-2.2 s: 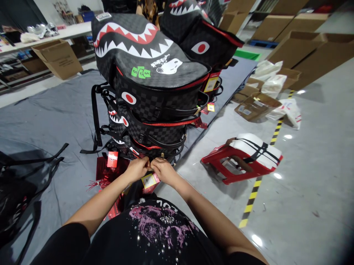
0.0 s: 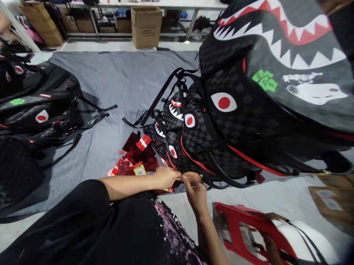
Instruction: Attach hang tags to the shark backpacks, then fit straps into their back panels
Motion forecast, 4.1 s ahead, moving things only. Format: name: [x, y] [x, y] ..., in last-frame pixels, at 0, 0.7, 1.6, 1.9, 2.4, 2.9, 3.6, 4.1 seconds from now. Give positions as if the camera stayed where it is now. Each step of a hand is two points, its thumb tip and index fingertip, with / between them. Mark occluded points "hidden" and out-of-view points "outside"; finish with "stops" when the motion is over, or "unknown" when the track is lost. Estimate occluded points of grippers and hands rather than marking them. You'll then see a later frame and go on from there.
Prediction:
red and yellow hang tag: [144, 143] [144, 143] [144, 143] [144, 143] [144, 143] [144, 143] [149, 147] [154, 144]
bunch of red tag strings: [125, 155] [125, 155] [125, 155] [125, 155] [125, 155] [126, 154] [133, 157] [132, 154]
left hand: [181, 179]/[178, 180] [181, 181]/[179, 179] [179, 179]/[178, 179] [178, 178]/[177, 180] [161, 166]/[161, 167] [130, 155]/[130, 154] [137, 159]/[139, 160] [136, 156]/[136, 156]
right hand: [185, 175]/[184, 177] [185, 176]/[184, 177] [185, 175]/[183, 176] [185, 175]/[183, 176] [184, 173]/[183, 165] [136, 163]/[134, 160] [143, 158]/[141, 158] [151, 155]/[149, 158]

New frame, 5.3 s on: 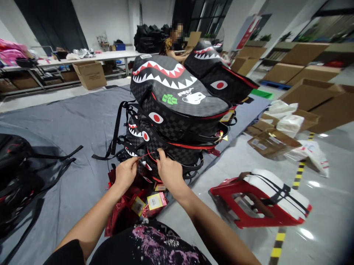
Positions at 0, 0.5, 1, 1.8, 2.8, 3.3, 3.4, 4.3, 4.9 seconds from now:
red and yellow hang tag: hidden hidden hidden [151, 175] [160, 169] [156, 169] [156, 169] hidden hidden
left hand: [134, 163]/[140, 158] [141, 161]/[148, 159] [136, 159]/[144, 156] [149, 164]/[146, 158] [156, 162]/[158, 164] [156, 165]/[159, 166] [155, 165]/[159, 167] [153, 168]/[155, 170] [154, 166]/[152, 170]
right hand: [158, 160]/[158, 152] [163, 162]/[163, 156] [163, 164]/[163, 158] [171, 158]/[167, 157] [163, 163]/[161, 166] [162, 164]/[159, 168] [161, 164]/[159, 169] [160, 167]/[158, 173] [159, 167]/[158, 172]

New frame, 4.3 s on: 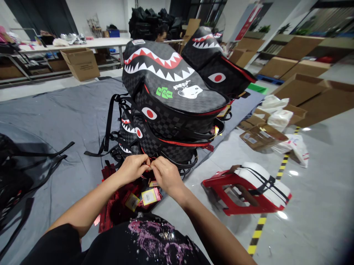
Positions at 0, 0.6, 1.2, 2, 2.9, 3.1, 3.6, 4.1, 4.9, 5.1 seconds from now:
red and yellow hang tag: hidden hidden [151, 174] [152, 171] [150, 170] [150, 169] [143, 164] [137, 160] [145, 166] [145, 166]
bunch of red tag strings: hidden hidden [102, 186] [102, 186] [102, 186] hidden hidden hidden [108, 189] [110, 188]
left hand: [147, 166]/[148, 168] [147, 163]/[146, 167] [148, 166]/[150, 166] [148, 166]/[150, 168] [150, 166]/[150, 168] [150, 167]/[153, 168] [149, 166]/[151, 166] [148, 167]/[149, 168] [105, 195]/[102, 182] [114, 194]/[107, 180]
right hand: [153, 165]/[151, 171] [153, 165]/[152, 170] [153, 165]/[152, 164] [153, 164]/[152, 166] [155, 164]/[154, 164] [155, 164]/[154, 165] [151, 164]/[153, 164] [152, 165]/[153, 165] [121, 195]/[117, 193] [121, 193]/[119, 193]

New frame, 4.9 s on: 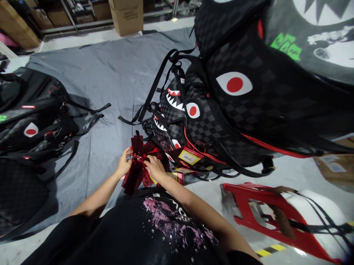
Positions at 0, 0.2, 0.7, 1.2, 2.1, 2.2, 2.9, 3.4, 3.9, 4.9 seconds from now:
red and yellow hang tag: [153, 177] [153, 177] hidden hidden hidden [230, 159] [241, 146] [252, 150] [242, 154] [236, 150]
bunch of red tag strings: [137, 158] [138, 158] [138, 148] hidden hidden hidden hidden hidden hidden hidden
left hand: [133, 161]/[132, 149] [140, 163]/[136, 149] [141, 150]/[136, 142] [189, 151]/[188, 152] [278, 132]/[277, 136] [299, 143]/[291, 138] [260, 132]/[244, 121] [265, 145]/[294, 146] [271, 143]/[276, 145] [245, 139]/[248, 145]
right hand: [147, 167]/[143, 163] [147, 165]/[144, 164] [160, 167]/[158, 169] [200, 157]/[195, 157] [322, 140]/[313, 141] outside outside [349, 141]/[312, 140] [297, 143]/[280, 141] [275, 145]/[270, 146]

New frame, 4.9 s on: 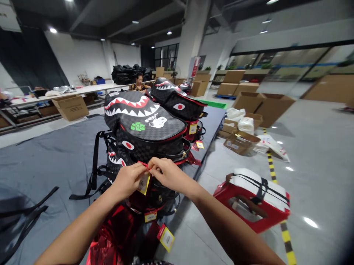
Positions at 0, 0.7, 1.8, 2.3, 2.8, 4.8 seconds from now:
left hand: [143, 172]/[148, 174] [142, 172]/[148, 172] [144, 171]/[147, 171] [143, 171]/[146, 172] [144, 172]/[150, 171] [101, 231]/[92, 228]
right hand: [152, 170]/[149, 172] [150, 169]/[150, 170] [149, 169]/[149, 170] [150, 170]/[150, 170] [151, 170]/[151, 170] [179, 194]/[179, 189]

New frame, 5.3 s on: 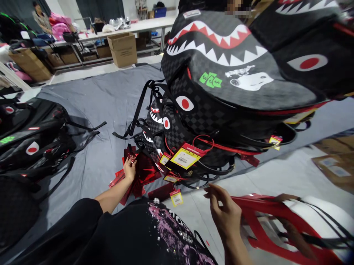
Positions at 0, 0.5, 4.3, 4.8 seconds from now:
clear plastic bag of black straps: hidden hidden [302, 108] [340, 104]
right hand: [209, 191]/[208, 184] [218, 189]/[211, 184] [301, 117]/[293, 113] outside/[341, 118]

